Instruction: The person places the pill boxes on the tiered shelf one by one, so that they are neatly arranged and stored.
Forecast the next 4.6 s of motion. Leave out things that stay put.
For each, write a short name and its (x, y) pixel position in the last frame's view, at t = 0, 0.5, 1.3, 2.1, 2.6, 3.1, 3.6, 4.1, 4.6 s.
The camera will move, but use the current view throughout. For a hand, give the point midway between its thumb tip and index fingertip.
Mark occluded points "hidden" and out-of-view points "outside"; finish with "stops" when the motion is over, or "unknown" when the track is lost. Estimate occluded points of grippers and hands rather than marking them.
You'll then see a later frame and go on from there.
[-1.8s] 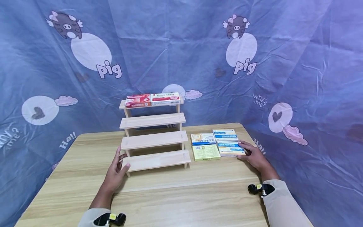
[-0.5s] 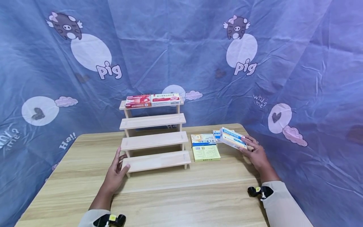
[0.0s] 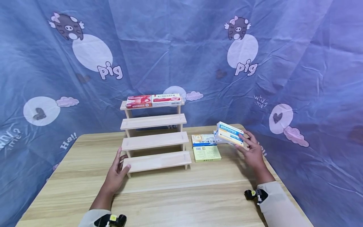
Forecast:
white, blue and yellow pill box: (232, 135) (220, 133) (199, 125) (170, 120) (153, 119) (142, 120) (140, 120) stops
right hand: (243, 142) (230, 141) (211, 131) (181, 124) (163, 121) (152, 122) (146, 122) stops

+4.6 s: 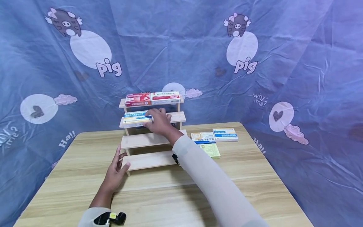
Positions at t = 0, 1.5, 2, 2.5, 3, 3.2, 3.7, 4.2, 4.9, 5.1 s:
right hand: (146, 120) (174, 125) (193, 121) (215, 119) (226, 124) (229, 125) (232, 129) (232, 132) stops

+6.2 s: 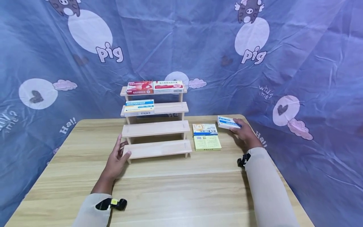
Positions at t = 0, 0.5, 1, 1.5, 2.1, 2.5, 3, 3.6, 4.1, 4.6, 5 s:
white, blue and yellow pill box: (230, 123) (226, 118) (222, 112) (215, 110) (203, 110) (192, 109) (180, 108) (173, 107) stops
right hand: (237, 123) (234, 120) (229, 114) (223, 112) (211, 112) (199, 110) (187, 109) (180, 108) stops

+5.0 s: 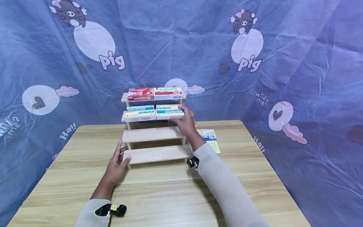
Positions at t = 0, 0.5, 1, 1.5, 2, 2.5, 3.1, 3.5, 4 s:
right hand: (178, 112) (178, 111) (178, 112) (184, 110) (196, 114) (204, 117) (211, 125) (213, 131) (216, 135)

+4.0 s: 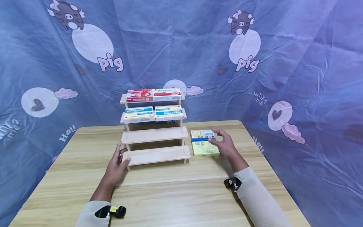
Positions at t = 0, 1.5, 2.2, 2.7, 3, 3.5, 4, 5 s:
yellow-green pill box: (205, 148) (205, 148) (205, 148) (205, 148) (205, 148) (205, 148) (209, 150) (210, 154)
right hand: (214, 135) (220, 147) (218, 149) (218, 150) stops

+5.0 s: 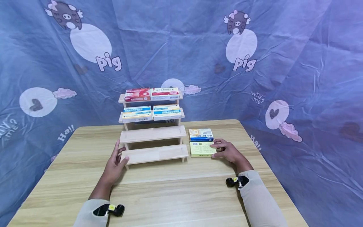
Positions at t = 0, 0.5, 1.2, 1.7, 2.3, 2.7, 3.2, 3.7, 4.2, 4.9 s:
yellow-green pill box: (203, 149) (203, 148) (205, 146) (205, 141) (205, 139) (205, 136) (199, 132) (190, 133) (178, 132) (162, 133)
right hand: (215, 152) (215, 151) (217, 149) (218, 145) (218, 142) (218, 140) (213, 136) (204, 136) (192, 135) (175, 136)

